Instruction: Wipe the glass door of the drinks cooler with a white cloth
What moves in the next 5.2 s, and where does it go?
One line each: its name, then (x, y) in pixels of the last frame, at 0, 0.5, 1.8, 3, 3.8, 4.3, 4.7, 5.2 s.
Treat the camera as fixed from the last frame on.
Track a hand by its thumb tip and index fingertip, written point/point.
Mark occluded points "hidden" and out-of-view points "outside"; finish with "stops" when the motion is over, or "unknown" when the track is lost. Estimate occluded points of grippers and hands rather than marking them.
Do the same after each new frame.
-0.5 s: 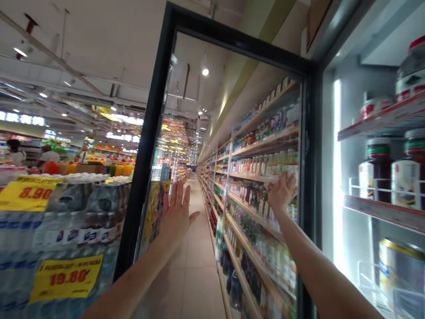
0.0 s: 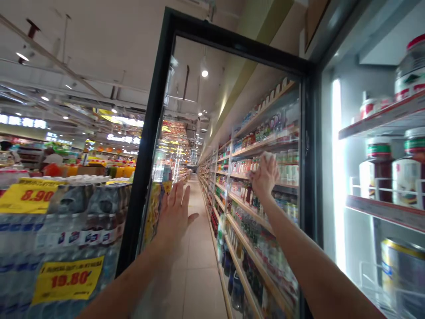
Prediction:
white cloth: (264, 167) (275, 177) (229, 203) (234, 222) (248, 206) (227, 200) (201, 190) (217, 228)
left hand: (194, 209)/(188, 187) (192, 210)/(188, 188) (187, 213)/(183, 190) (205, 233)/(206, 203) (205, 232)/(205, 203) (237, 213)/(239, 196) (214, 207)/(219, 191) (221, 235)/(234, 224)
right hand: (254, 171)/(257, 159) (262, 177)/(266, 165) (225, 213)/(221, 200) (237, 226)/(234, 213) (252, 207)/(255, 192) (246, 210)/(250, 193) (252, 209)/(254, 193) (250, 209)/(251, 193)

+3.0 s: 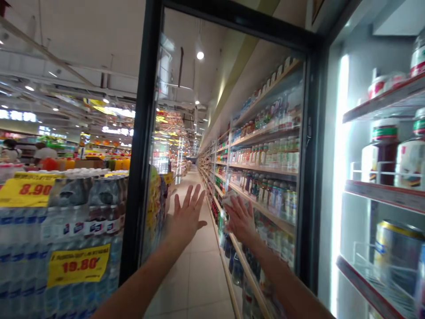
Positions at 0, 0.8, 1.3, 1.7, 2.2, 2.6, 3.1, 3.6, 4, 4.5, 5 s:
white cloth: (233, 209) (248, 194) (226, 188) (200, 178) (216, 215) (218, 213) (211, 227) (210, 227) (195, 207) (200, 207) (205, 172)
left hand: (205, 220)/(205, 192) (204, 219)/(204, 192) (236, 200)/(238, 183) (213, 195)/(218, 179) (220, 221)/(233, 211) (221, 224)/(233, 215) (214, 233)/(227, 225) (214, 231)/(227, 224) (199, 212)/(211, 203) (205, 213)/(219, 206) (212, 184)/(224, 175)
right hand: (237, 213)/(233, 200) (251, 195)/(254, 180) (245, 197)/(249, 180) (251, 196)/(254, 180) (249, 196)/(250, 181) stops

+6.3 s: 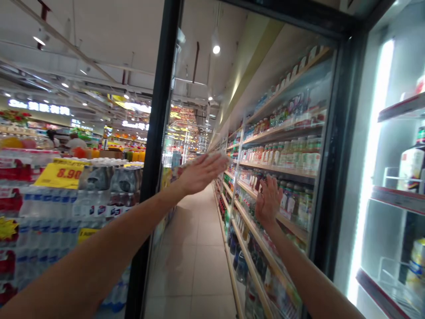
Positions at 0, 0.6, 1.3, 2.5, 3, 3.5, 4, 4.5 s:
white cloth: (207, 165) (201, 192) (192, 170) (210, 168) (199, 160) (207, 184) (216, 195) (261, 182)
left hand: (215, 182)/(228, 175) (205, 198)/(219, 190) (206, 188)/(215, 176) (217, 184)/(229, 177) (214, 180)/(224, 169) (213, 194)/(224, 185) (224, 204)/(227, 187) (200, 211)/(197, 193)
right hand: (260, 194)/(260, 180) (259, 194)/(260, 180) (259, 193)/(260, 180) (260, 193)/(260, 180) (260, 194)/(260, 180) (260, 194)/(260, 180) (243, 197)/(241, 183) (257, 185)/(261, 171)

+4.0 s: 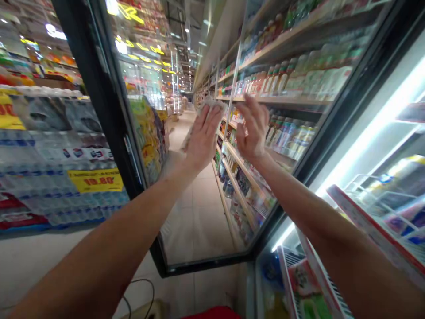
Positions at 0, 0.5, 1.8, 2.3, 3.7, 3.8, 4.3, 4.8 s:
white cloth: (206, 121) (265, 103) (238, 137) (228, 149) (214, 164) (242, 163) (264, 166) (257, 170)
left hand: (216, 133)/(220, 110) (186, 142)/(180, 120) (188, 135)/(182, 120) (187, 137)/(179, 121) (184, 167)/(181, 145) stops
right hand: (241, 121)/(239, 103) (260, 107)/(267, 89) (243, 136)/(241, 123) (231, 152)/(226, 141) (220, 166)/(214, 155) (238, 165)/(236, 153) (259, 168)/(262, 155) (252, 171)/(251, 160)

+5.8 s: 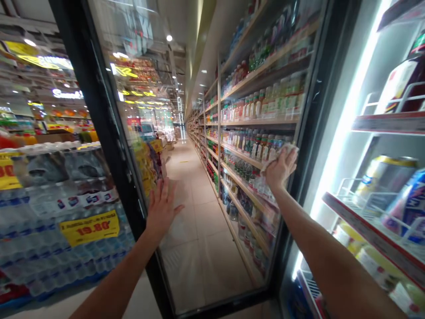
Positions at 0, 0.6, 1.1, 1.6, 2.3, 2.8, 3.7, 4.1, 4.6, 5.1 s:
white cloth: (282, 159) (232, 170) (215, 178) (217, 173) (254, 140) (213, 165) (231, 153) (266, 123) (248, 126) (240, 97)
left hand: (181, 202)/(175, 183) (191, 196)/(185, 176) (196, 193)/(191, 171) (200, 188)/(196, 163) (200, 189)/(197, 162) (200, 185)/(196, 162) (195, 184)/(194, 165) (194, 184)/(194, 165) (194, 172)/(191, 151) (202, 157)/(181, 125)
right hand: (268, 163)/(273, 148) (232, 172)/(228, 160) (217, 179)/(213, 167) (218, 175)/(211, 165) (247, 147)/(250, 132) (220, 168)/(214, 156) (235, 156)/(228, 145) (260, 128)/(261, 113) (245, 128)/(242, 113) (237, 112)/(234, 94)

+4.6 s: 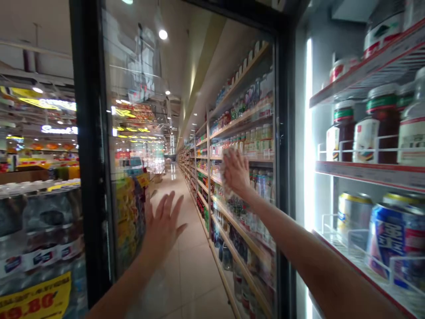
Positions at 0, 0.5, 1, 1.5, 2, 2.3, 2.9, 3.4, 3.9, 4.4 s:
white cloth: (232, 168) (224, 146) (207, 159) (208, 161) (195, 155) (164, 143) (215, 201) (205, 211) (198, 196) (171, 163)
left hand: (181, 216)/(179, 194) (189, 200)/(171, 171) (185, 202)/(171, 170) (187, 200)/(177, 174) (205, 167)/(203, 148) (178, 161)/(176, 140) (218, 201)/(229, 191) (209, 211)/(222, 206) (200, 204)/(214, 198) (185, 181)/(195, 168)
right hand: (230, 170)/(226, 157) (222, 158)/(219, 143) (207, 169)/(203, 155) (204, 166)/(205, 151) (227, 174)/(226, 156) (229, 173)/(230, 158) (234, 174)/(236, 157) (233, 174)/(235, 157) stops

